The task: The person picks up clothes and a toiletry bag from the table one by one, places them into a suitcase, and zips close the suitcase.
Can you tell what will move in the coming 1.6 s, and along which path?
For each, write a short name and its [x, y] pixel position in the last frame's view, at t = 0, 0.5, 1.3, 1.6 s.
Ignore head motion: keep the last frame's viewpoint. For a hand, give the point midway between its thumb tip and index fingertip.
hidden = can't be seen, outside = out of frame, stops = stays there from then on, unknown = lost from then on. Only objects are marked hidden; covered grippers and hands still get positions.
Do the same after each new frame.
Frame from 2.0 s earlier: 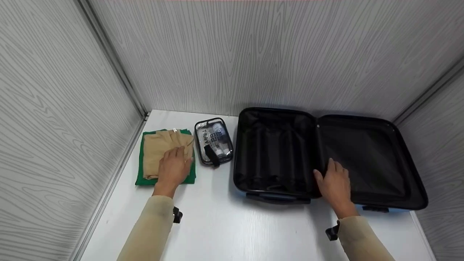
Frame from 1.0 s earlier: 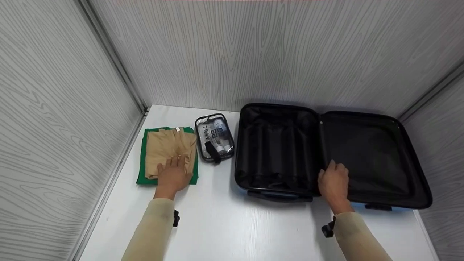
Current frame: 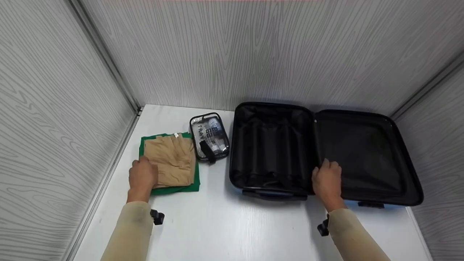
folded tan garment: [170, 161] [170, 161] [181, 150] [190, 144]
left hand: [147, 158] [150, 164] [167, 141] [177, 133]

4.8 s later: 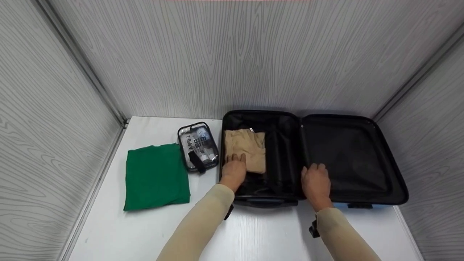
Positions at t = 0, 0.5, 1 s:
left hand: [239, 157] [236, 156] [214, 151]

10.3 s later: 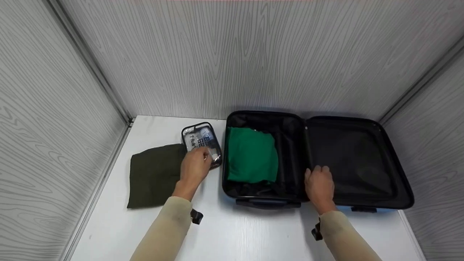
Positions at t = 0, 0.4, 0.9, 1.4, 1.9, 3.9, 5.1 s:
folded dark olive garment: [157, 176] [157, 176] [157, 176] [157, 176] [157, 175] [165, 172] [172, 158]
left hand: [206, 151] [174, 158] [146, 170] [133, 173] [133, 176] [152, 163] [163, 145]

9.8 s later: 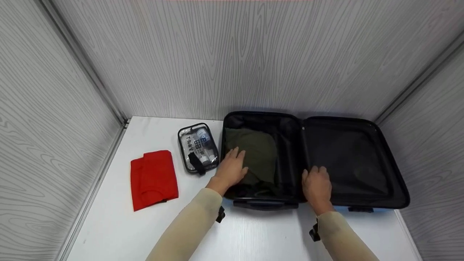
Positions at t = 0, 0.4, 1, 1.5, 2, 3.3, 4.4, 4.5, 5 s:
folded red garment: [154, 179] [154, 179] [154, 179] [154, 179] [154, 179] [158, 179] [165, 168] [168, 166] hidden
left hand: [243, 155] [226, 149] [193, 150] [164, 158] [149, 171] [146, 182] [158, 160] [160, 158] unknown

